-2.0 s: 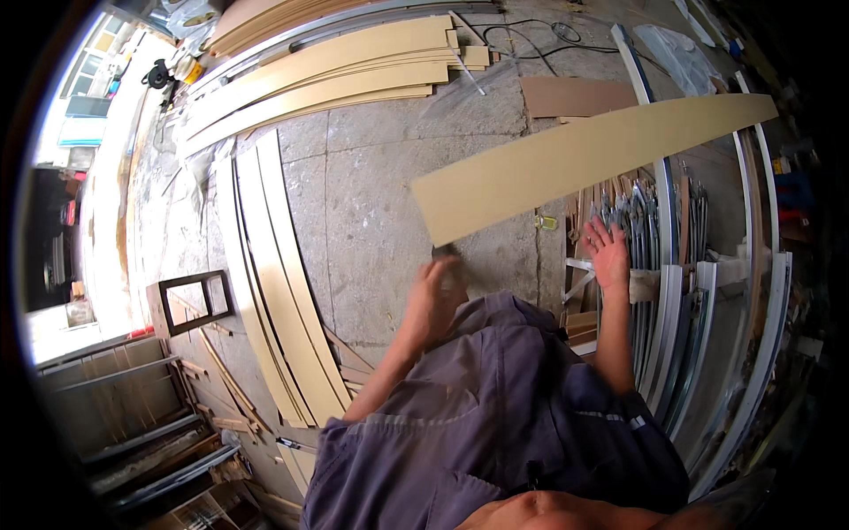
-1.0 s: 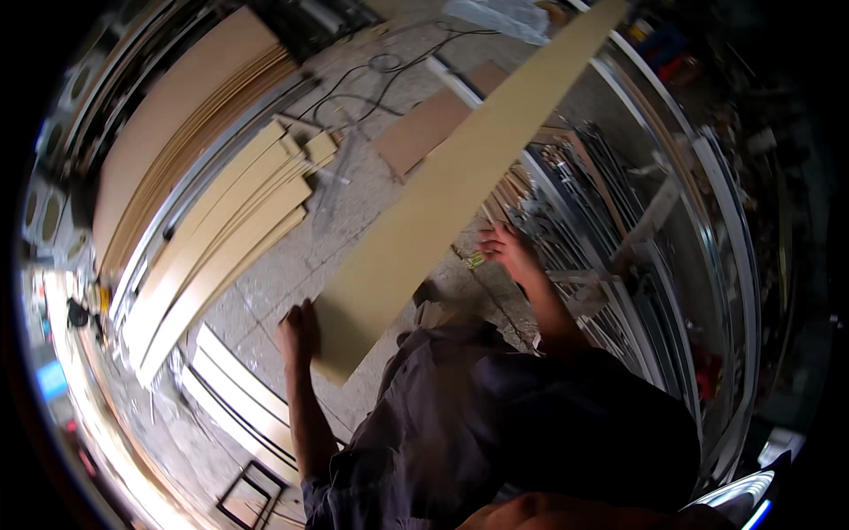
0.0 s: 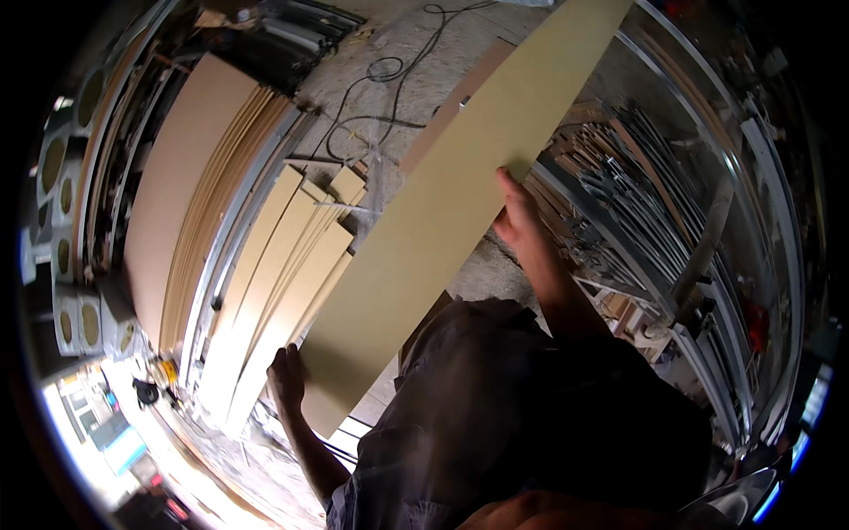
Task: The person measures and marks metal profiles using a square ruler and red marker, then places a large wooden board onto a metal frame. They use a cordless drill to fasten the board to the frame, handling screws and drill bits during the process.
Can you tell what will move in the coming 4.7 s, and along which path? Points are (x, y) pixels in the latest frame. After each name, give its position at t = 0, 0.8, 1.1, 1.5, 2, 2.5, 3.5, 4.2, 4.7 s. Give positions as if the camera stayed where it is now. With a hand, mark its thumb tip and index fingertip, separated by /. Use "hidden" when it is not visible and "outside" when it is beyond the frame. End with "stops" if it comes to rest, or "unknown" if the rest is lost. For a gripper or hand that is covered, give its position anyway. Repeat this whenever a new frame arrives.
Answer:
long tan wooden board: (451, 192) (402, 22) outside outside outside outside outside outside (645, 13)
left hand: (290, 346)/(294, 360) (312, 28)/(300, 49) (290, 2)/(278, 20) outside outside outside unknown
right hand: (500, 167)/(481, 163) (353, 45)/(341, 56) outside outside outside outside outside outside outside

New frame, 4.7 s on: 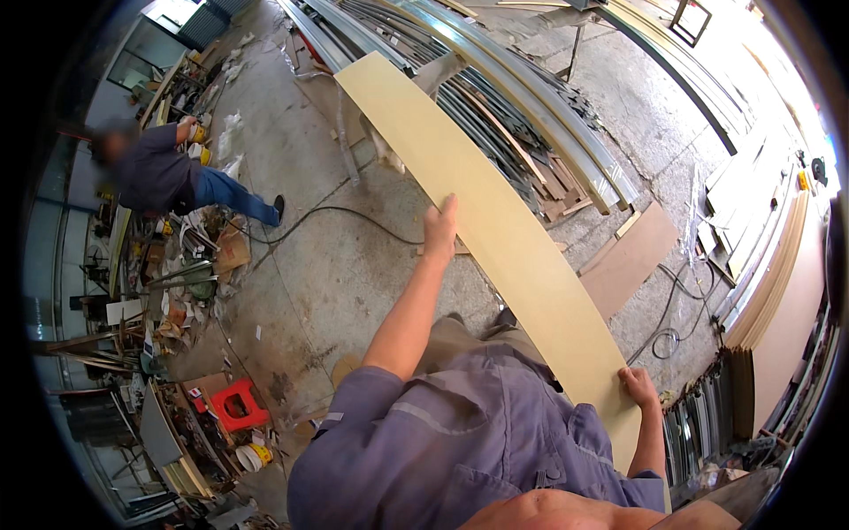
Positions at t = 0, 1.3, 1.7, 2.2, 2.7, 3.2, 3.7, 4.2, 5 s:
left hand: (454, 198)/(461, 198) (427, 153)/(428, 155) (435, 148)/(436, 150) (428, 151)/(429, 151) (426, 150)/(428, 152) (423, 155)/(426, 156) (425, 157)/(426, 159) (425, 154)/(428, 153) (418, 137)/(421, 136)
right hand: (623, 369)/(622, 383) (630, 419)/(626, 428) (643, 414)/(640, 425) (639, 421)/(636, 431) (632, 422)/(630, 431) (620, 430)/(618, 438) (622, 424)/(622, 434) (630, 424)/(630, 434) (655, 412)/(655, 423)

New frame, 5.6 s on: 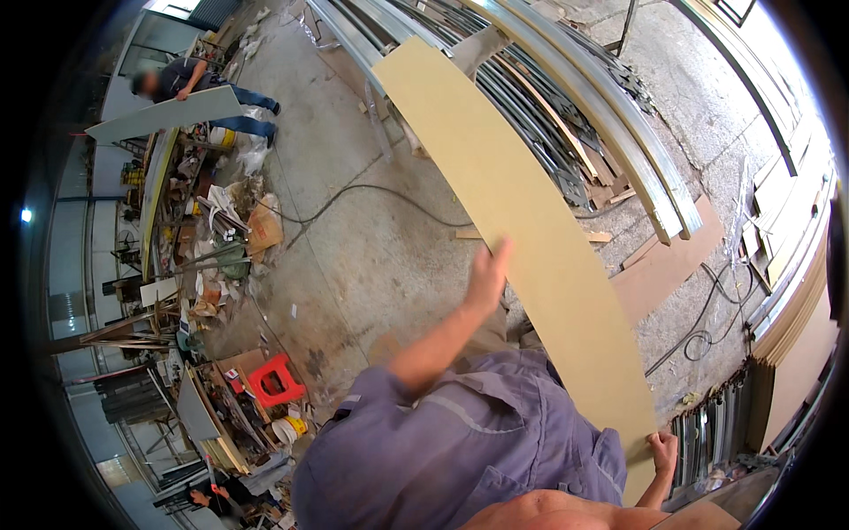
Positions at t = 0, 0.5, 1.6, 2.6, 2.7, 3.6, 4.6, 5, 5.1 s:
long tan wooden board: (550, 258) (559, 261) (559, 244) (541, 248) (541, 248) (529, 236) (532, 248) (547, 249) (541, 241)
left hand: (506, 240)/(514, 240) (554, 311)/(556, 324) (553, 310)/(555, 325) (512, 256)/(519, 264) (511, 252)/(519, 260) (490, 222)/(497, 231) (462, 184)/(472, 185) (464, 170)/(474, 168) (463, 172)/(474, 171)
right hand: (653, 435)/(648, 442) (664, 438)/(662, 447) (660, 437)/(656, 443) (648, 431)/(644, 439) (650, 429)/(646, 438) (645, 429)/(642, 439) (638, 427)/(633, 434) (655, 413)/(650, 421) (649, 414)/(645, 423)

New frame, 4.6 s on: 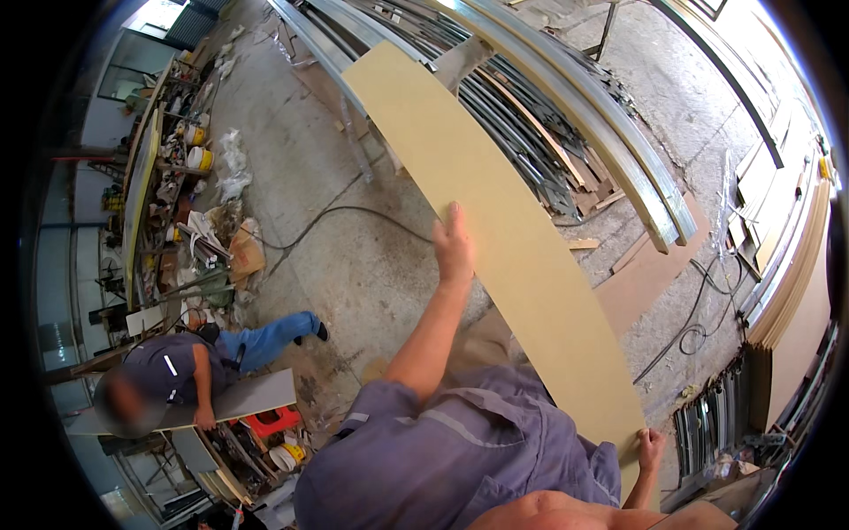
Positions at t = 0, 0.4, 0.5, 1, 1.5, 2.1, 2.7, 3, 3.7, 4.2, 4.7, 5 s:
long tan wooden board: (528, 265) (545, 265) (538, 257) (525, 242) (551, 284) (557, 248) (576, 234) (582, 231) (572, 233) (547, 247) (537, 255) (534, 265)
left hand: (455, 204)/(463, 204) (456, 190)/(466, 186) (455, 191)/(465, 189) (452, 185)/(463, 188) (447, 184)/(459, 179) (537, 317)/(537, 292) (552, 343)/(559, 326) (552, 344)/(559, 328) (546, 331)/(555, 315) (544, 314)/(554, 310) (545, 313)/(549, 327) (547, 325)/(552, 332)
right hand: (645, 429)/(640, 436) (661, 414)/(657, 423) (655, 416)/(651, 425) (656, 417)/(654, 427) (654, 402)/(653, 416) (653, 409)/(654, 419) (660, 418)/(658, 408) (657, 414)/(657, 402) (653, 406)/(653, 396) (648, 398)/(647, 402) stops

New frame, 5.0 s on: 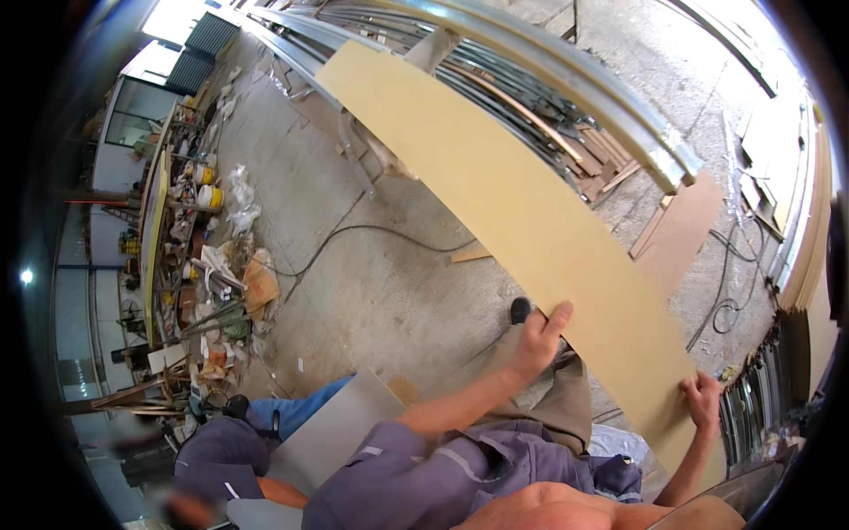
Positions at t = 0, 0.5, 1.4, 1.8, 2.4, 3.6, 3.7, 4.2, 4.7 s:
long tan wooden board: (544, 245) (590, 302) (623, 388) (605, 350) (616, 365) (638, 354) (628, 357) (629, 371) (666, 413)
left hand: (566, 306)/(574, 315) (500, 247)/(509, 240) (414, 118)/(408, 122) (390, 159)/(393, 175) (442, 201)/(453, 211) (454, 200)/(457, 213) (454, 206)/(459, 219) (466, 223)/(468, 236) (613, 384)/(608, 377)
right hand: (686, 381)/(687, 387) (685, 386)/(689, 393) (689, 389)/(686, 396) (688, 399)/(690, 405) (686, 403)/(685, 408) (704, 389)/(701, 390) (694, 401)/(691, 402) (699, 404)/(696, 406) (718, 462)/(715, 466)

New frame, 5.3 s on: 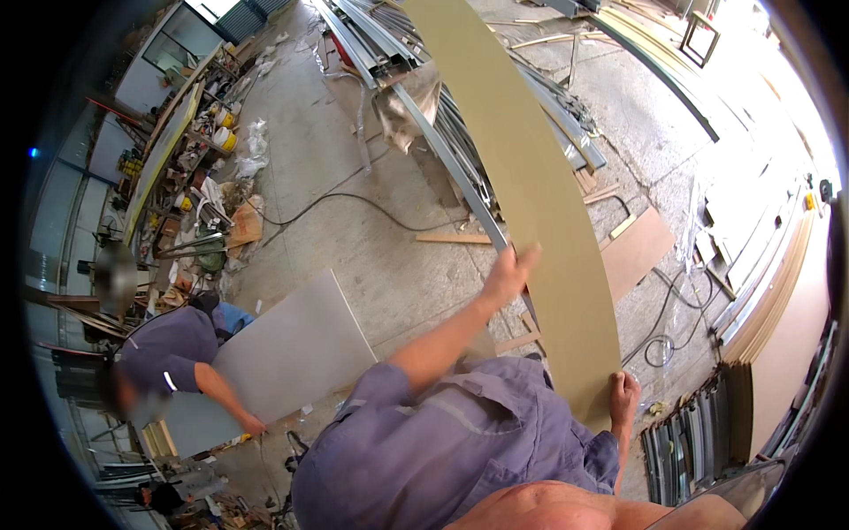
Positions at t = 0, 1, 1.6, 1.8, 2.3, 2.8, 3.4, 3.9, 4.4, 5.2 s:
long tan wooden board: (564, 252) (547, 190) (575, 206) (605, 203) (601, 189) (607, 189) (675, 204) stops
left hand: (535, 249)/(532, 256) (535, 212)/(544, 211) (543, 179)/(549, 188) (539, 201)/(543, 210) (467, 287)/(471, 293) (456, 301)/(459, 306) (410, 334)/(411, 336) (371, 302)/(371, 315) (341, 246)/(345, 257) (298, 176)/(299, 183)
right hand: (619, 371)/(614, 381) (623, 353)/(610, 366) (651, 300)/(650, 316) (657, 241)/(658, 252) (642, 205)/(643, 215) (647, 205)/(649, 217) (536, 207)/(537, 205) (452, 250)/(461, 251) (411, 201)/(415, 202) (333, 94)/(338, 101)

